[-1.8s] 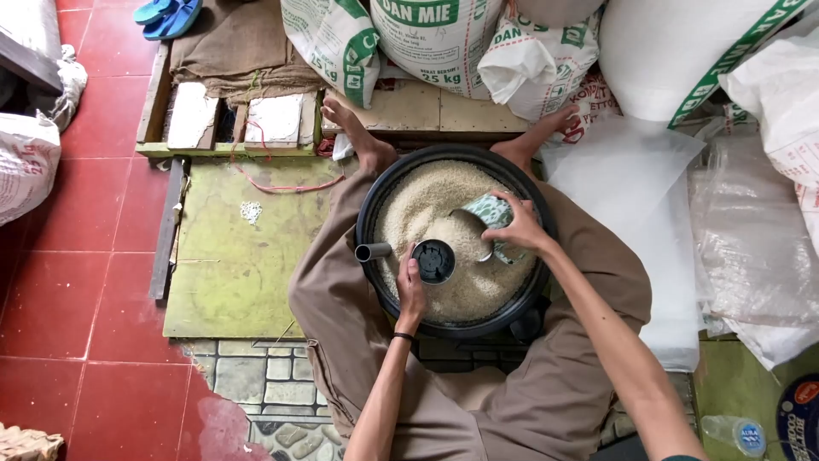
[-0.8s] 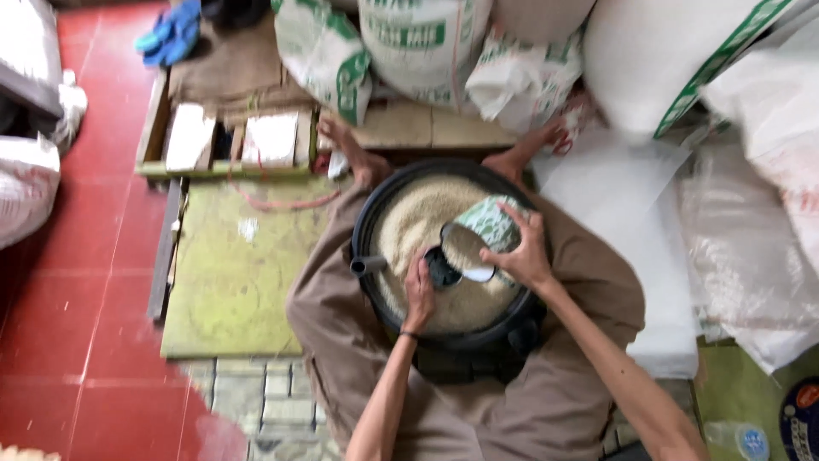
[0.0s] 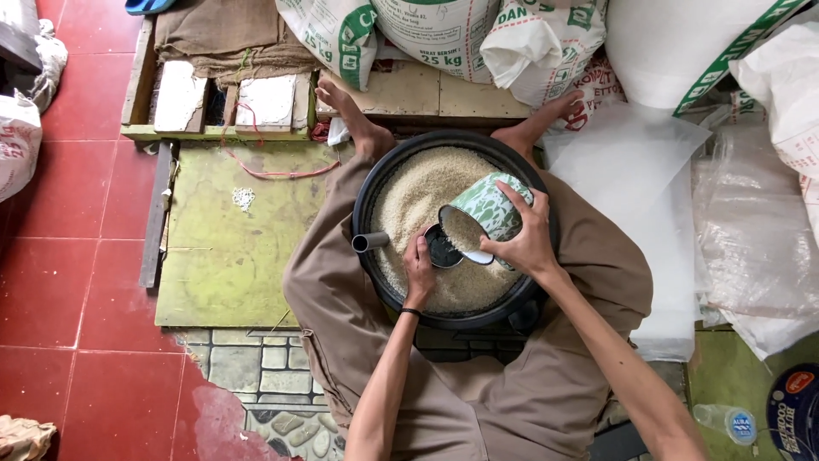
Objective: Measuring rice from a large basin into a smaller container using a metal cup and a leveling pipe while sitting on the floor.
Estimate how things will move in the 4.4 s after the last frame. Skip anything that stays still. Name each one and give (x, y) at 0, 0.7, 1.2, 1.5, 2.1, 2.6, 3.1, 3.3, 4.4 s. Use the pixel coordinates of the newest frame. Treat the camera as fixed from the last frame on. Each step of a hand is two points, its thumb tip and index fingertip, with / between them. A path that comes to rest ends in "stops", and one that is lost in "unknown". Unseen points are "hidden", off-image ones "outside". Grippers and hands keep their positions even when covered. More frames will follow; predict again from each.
green and white patterned enamel mug: (484, 216) (468, 215) (467, 220) (474, 214) stops
right hand: (479, 243)/(497, 183) (464, 248)/(474, 184) (457, 261)/(472, 192) (462, 257)/(479, 187) (463, 259)/(487, 188) (459, 258)/(484, 188) (453, 266)/(481, 197) stops

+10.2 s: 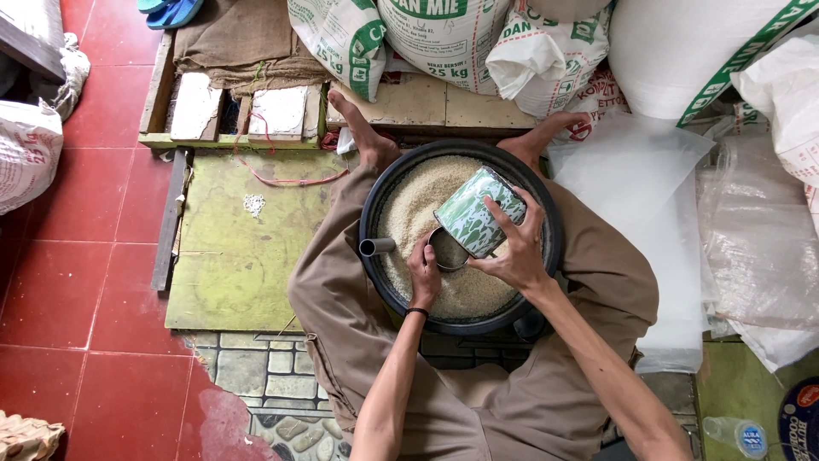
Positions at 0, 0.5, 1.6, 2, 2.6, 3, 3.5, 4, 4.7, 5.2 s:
green and white patterned enamel mug: (480, 213) (481, 213) (481, 209) (479, 211) (479, 209) (475, 210) (471, 211) (468, 211) (461, 209) (473, 210)
right hand: (464, 258)/(483, 199) (465, 258)/(484, 200) (466, 257)/(483, 200) (468, 256)/(482, 201) (467, 257)/(482, 198) (465, 255)/(477, 199) (456, 258)/(473, 199) (458, 258)/(469, 201) (451, 256)/(461, 198) (461, 254)/(472, 201)

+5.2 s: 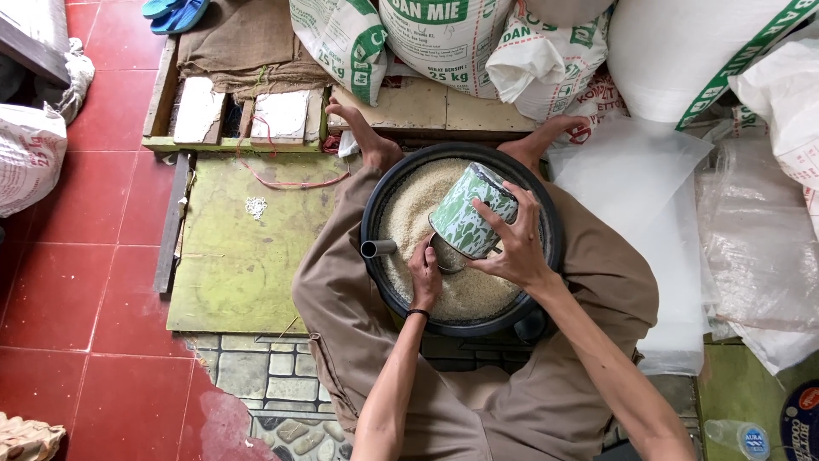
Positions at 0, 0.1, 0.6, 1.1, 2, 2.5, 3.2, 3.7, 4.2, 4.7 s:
green and white patterned enamel mug: (473, 211) (474, 212) (471, 207) (463, 207) (472, 200) (490, 208) (504, 224) (488, 227) (485, 222) (482, 214)
right hand: (462, 255)/(473, 202) (464, 256)/(473, 203) (463, 252)/(470, 200) (457, 255)/(461, 205) (473, 234)/(461, 185) (473, 231)/(489, 185) (494, 235)/(522, 183) (482, 247)/(503, 188) (477, 248)/(498, 188) (473, 240)/(494, 180)

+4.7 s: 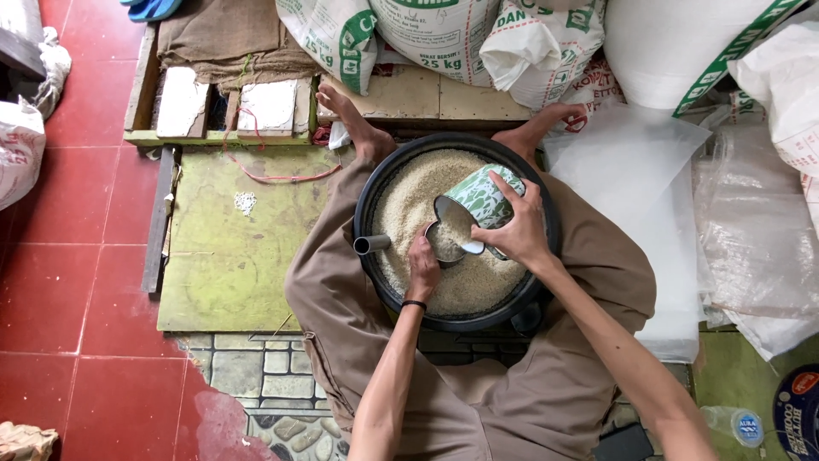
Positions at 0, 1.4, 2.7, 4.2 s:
green and white patterned enamel mug: (479, 207) (483, 203) (483, 206) (465, 198)
right hand: (469, 234)/(490, 172) (471, 241)/(487, 174) (466, 245)/(484, 177) (455, 243)/(463, 176)

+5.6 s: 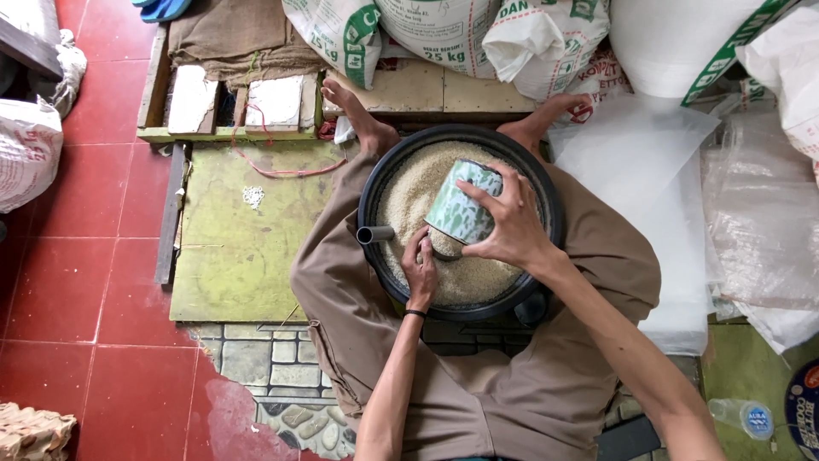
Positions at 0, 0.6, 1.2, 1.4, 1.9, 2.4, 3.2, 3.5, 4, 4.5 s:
green and white patterned enamel mug: (465, 202) (467, 197) (474, 188) (478, 191) (537, 175) (707, 204) (667, 276) (666, 281) stops
left hand: (425, 239)/(429, 227) (424, 240)/(428, 229) (425, 239)/(427, 231) (422, 237)/(427, 233) (425, 237)/(424, 233) (427, 241)/(428, 237) (420, 242)/(425, 239) (412, 242)/(419, 239) (380, 228)/(379, 221) (376, 213)/(377, 212)
right hand: (462, 246)/(454, 179) (466, 243)/(457, 177) (470, 239)/(464, 179) (476, 239)/(462, 187) (555, 171)/(569, 161) (748, 212)/(734, 208) (670, 294)/(666, 300) (655, 296)/(656, 297) (677, 293)/(673, 301) (688, 290)/(705, 295)

